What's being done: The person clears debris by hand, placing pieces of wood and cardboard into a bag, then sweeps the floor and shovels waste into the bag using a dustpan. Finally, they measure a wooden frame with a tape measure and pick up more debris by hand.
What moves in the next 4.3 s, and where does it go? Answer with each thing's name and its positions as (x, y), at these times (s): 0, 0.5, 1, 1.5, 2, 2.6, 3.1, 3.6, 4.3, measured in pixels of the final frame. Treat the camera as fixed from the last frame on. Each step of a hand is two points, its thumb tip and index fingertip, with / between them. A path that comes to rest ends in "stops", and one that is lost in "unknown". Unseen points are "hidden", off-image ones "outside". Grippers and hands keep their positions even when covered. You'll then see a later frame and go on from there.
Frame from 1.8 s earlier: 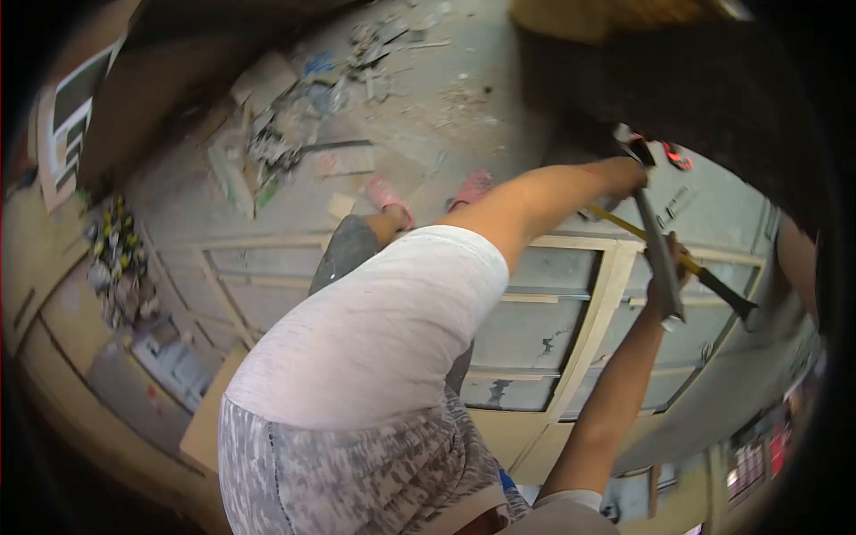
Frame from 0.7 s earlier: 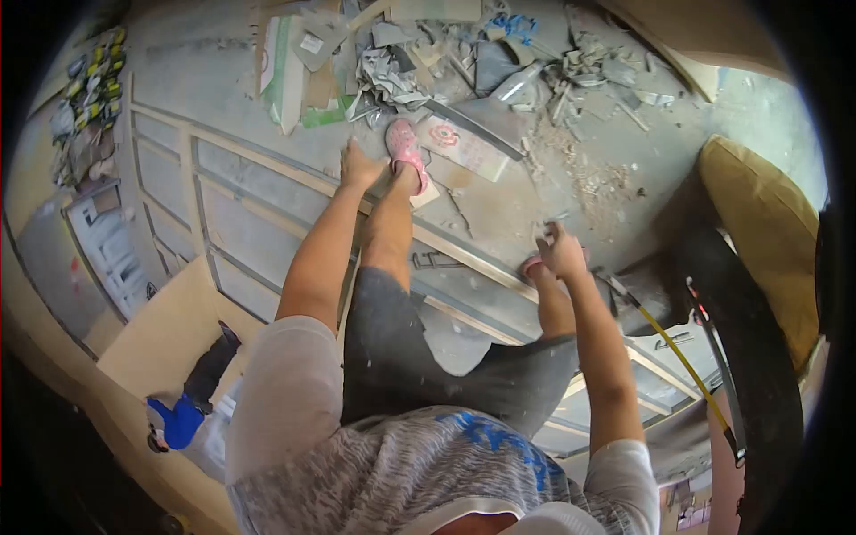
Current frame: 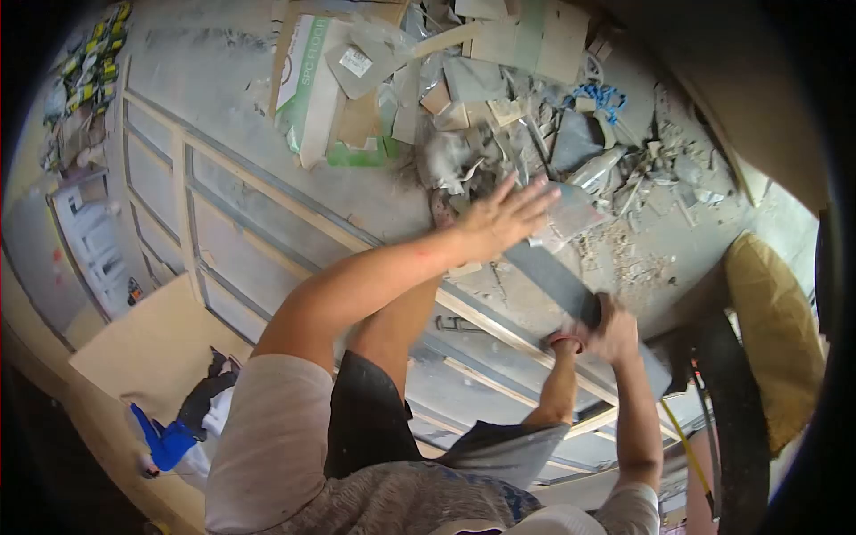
wide dark grey strip: (575, 294) (660, 387) (670, 296) (601, 293) (626, 314) (608, 161) (631, 214) hidden hidden
crumpled grey-white wrapping: (461, 163) outside (609, 463) (587, 336) (616, 354) (577, 211) (590, 249) hidden hidden
plastic packet with red print: (572, 217) (572, 217) (572, 217) (572, 217) (653, 300) (608, 150) (628, 176) hidden hidden
small grey sheet offcut: (475, 80) (475, 80) (475, 80) (475, 80) (475, 80) (476, 71) (454, 117) hidden hidden
left hand: (508, 233)/(548, 213) (587, 409)/(609, 355) (620, 364)/(633, 292) (537, 209)/(539, 184) (591, 312)/(581, 302) (490, 82)/(482, 51) (449, 122)/(431, 101) unknown
right hand: (574, 322)/(601, 294) (685, 446)/(694, 407) (663, 299)/(661, 279) (582, 309)/(586, 305) (603, 331)/(615, 312) (589, 166)/(594, 163) (592, 229)/(602, 224) unknown

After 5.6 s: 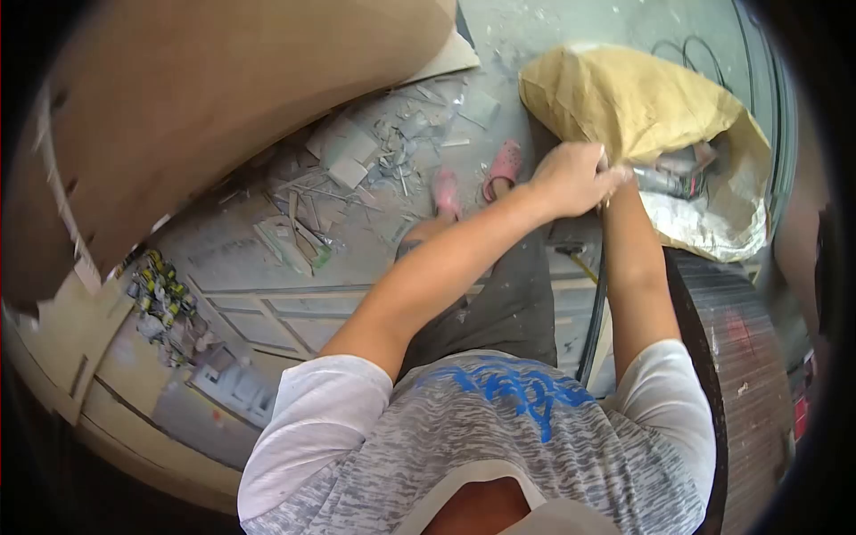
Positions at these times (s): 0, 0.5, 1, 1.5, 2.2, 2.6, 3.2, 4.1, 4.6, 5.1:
yellow-brown woven sack: (649, 140) (634, 111) stops
cardboard sheet with green band: (348, 150) (348, 150) (382, 116) (404, 107) (404, 137) (348, 230) (422, 134) (425, 132) (389, 160) (480, 154)
clear plastic wrap and cardboard strip: hidden hidden (295, 238) (289, 223) (296, 218) (302, 220) (312, 224) (272, 233) (265, 279) (317, 303)
left hand: (621, 172)/(599, 172) (343, 269)/(344, 270) (320, 252)/(310, 251) (292, 221)/(287, 219) (317, 221)/(308, 222) (309, 252)/(312, 241) (328, 232)/(329, 228) (290, 245)/(284, 241) (301, 300)/(298, 295) (347, 379)/(348, 372)
right hand: (603, 113)/(637, 119) (370, 209)/(383, 173) (323, 206)/(322, 177) (335, 182)/(327, 157) (326, 203)/(328, 197) (307, 242)/(310, 235) (342, 201)/(347, 200) (337, 215)/(343, 208) (290, 279)/(303, 266) (387, 299)/(388, 291)

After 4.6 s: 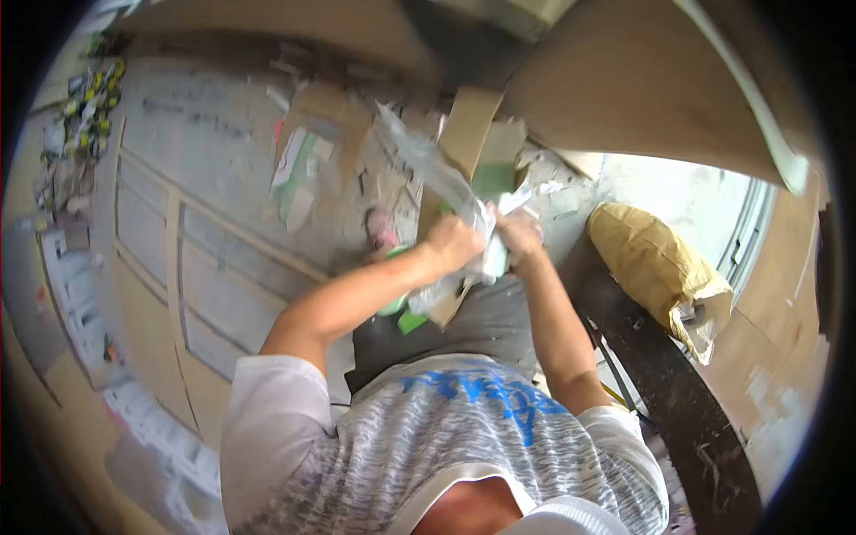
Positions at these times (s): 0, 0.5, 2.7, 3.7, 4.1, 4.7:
yellow-brown woven sack: (658, 272) (658, 272) (675, 283) (704, 293) (717, 301) (726, 311)
cardboard sheet with green band: (495, 181) (604, 279) (757, 382) (697, 363) (678, 336) hidden
clear plastic wrap and cardboard strip: (448, 174) (627, 266) (762, 367) (716, 341) (715, 328) (721, 329)
left hand: (469, 236)/(469, 228) (555, 357)/(561, 347) (694, 312)/(694, 304) (698, 316)/(699, 310) (711, 314)/(712, 311) (715, 309)/(723, 310)
right hand: (488, 205)/(491, 203) (584, 293)/(583, 287) (752, 370)/(753, 376) (701, 345)/(699, 340) (684, 313)/(679, 316) (714, 317)/(695, 346)

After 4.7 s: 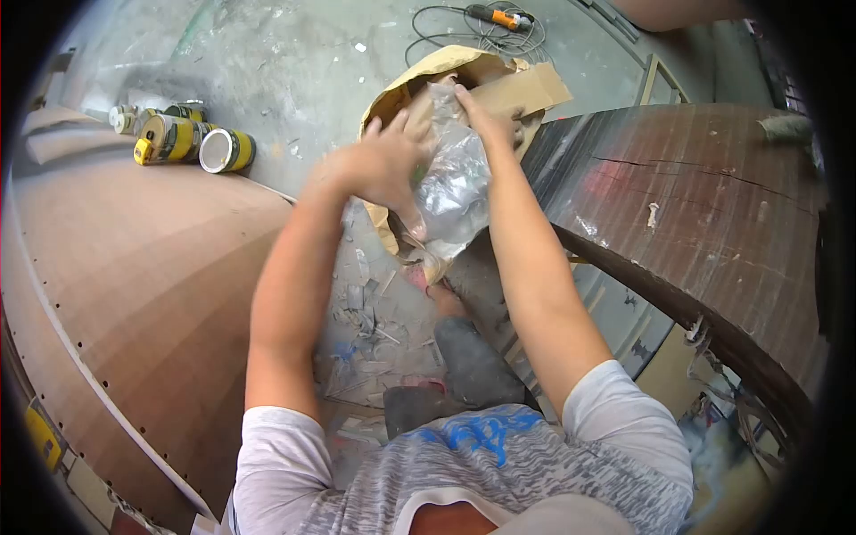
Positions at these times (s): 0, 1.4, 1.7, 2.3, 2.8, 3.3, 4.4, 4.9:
yellow-brown woven sack: (421, 120) (441, 145) (434, 156) (432, 152) (423, 155) (398, 198) (405, 175) (405, 175)
clear plastic wrap and cardboard strip: (455, 160) (405, 198) (426, 217) (426, 217) (457, 191) hidden hidden hidden
brown cardboard sheet with label: hidden hidden hidden hidden (352, 419) (352, 419) (367, 456) (426, 502)
wide plywood strip with wood scraps: hidden hidden hidden hidden hidden hidden (344, 450) (347, 396)
left hand: (413, 189)/(421, 131) (406, 58)/(400, 59) (418, 89)/(397, 88) (373, 242)/(368, 265) (396, 268)/(398, 273) (392, 438)/(396, 437) (383, 473)/(380, 474) (431, 491)/(429, 500)
right hand: (460, 91)/(531, 107) (395, 157)/(413, 129) (442, 137)/(448, 121) (476, 286)/(485, 239) (383, 216)/(376, 186) (376, 344)/(377, 317) (367, 468)/(364, 461) (372, 403)/(356, 392)

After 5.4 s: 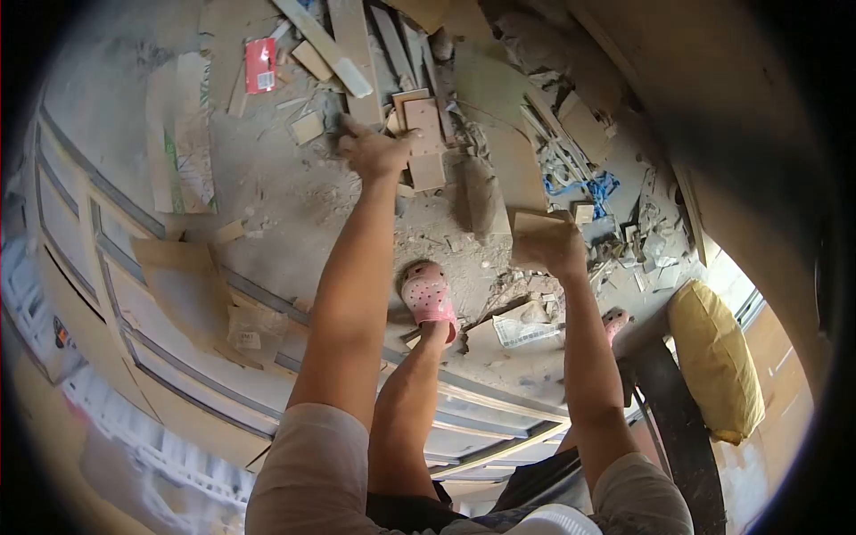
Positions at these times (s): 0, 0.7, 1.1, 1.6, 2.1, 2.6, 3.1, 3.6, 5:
wide plywood strip with wood scraps: (515, 147) (487, 128) (609, 263) (600, 448) (495, 470) (472, 420) outside hidden (754, 466)
long slat with dark end: (358, 80) (411, 124) (405, 128) (398, 131) stops
left hand: (414, 133)/(350, 120) (453, 189)/(402, 150) (540, 297)/(627, 245) (515, 480)/(514, 440) (379, 501)/(362, 467) (396, 438)/(398, 434) outside/(652, 480) (716, 529)/(727, 492) (766, 403)/(765, 397)
right hand: (524, 236)/(543, 215) (507, 221)/(529, 207) (695, 410)/(701, 381) (692, 440)/(689, 405) (593, 411)/(586, 407) (535, 436)/(523, 408) outside/(631, 464) unknown

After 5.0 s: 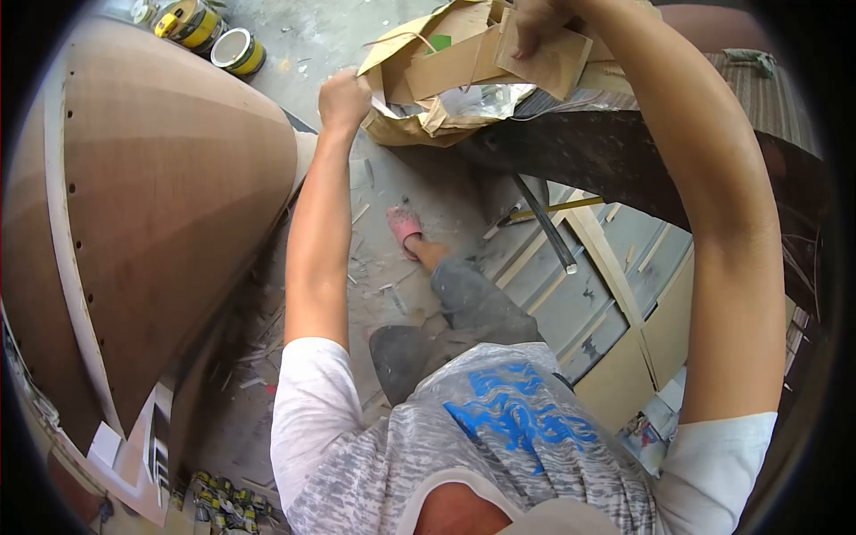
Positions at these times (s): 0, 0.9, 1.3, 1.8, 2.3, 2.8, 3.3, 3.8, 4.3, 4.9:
yellow-brown woven sack: (441, 80) (444, 63) (441, 72) (447, 77) (438, 78) (423, 89) (419, 95) stops
wide plywood strip with wood scraps: (481, 56) (437, 78) (428, 84) hidden hidden hidden hidden hidden hidden hidden
long slat with dark end: (294, 355) (294, 355) (294, 355) (294, 355) (294, 355) (294, 355) (294, 355) (287, 367) (272, 377) (287, 397)
thin wood strips with blue string: (296, 285) (296, 285) (296, 285) (296, 285) (296, 285) (296, 285) (296, 285) (277, 318) (265, 332) (264, 333)
narrow white-tipped slat: hidden hidden hidden hidden hidden hidden (272, 345) (272, 345) (272, 345) (281, 369)
left hand: (362, 73)/(359, 78) (399, 74)/(392, 83) (397, 118)/(391, 126) (401, 120)/(397, 124) (406, 121)/(407, 126) (346, 302)/(348, 303) (308, 362)/(311, 368) (282, 363)/(284, 363) (264, 372)/(271, 383) (282, 372)/(281, 369)
right hand: (518, 48)/(533, 40) (408, 71)/(413, 59) (459, 44)/(463, 45) (445, 41)/(464, 38) (419, 57)/(452, 43) (362, 138)/(370, 125) (297, 299)/(294, 296) (280, 320)/(276, 316) (259, 335)/(252, 327) (270, 355)/(255, 348)

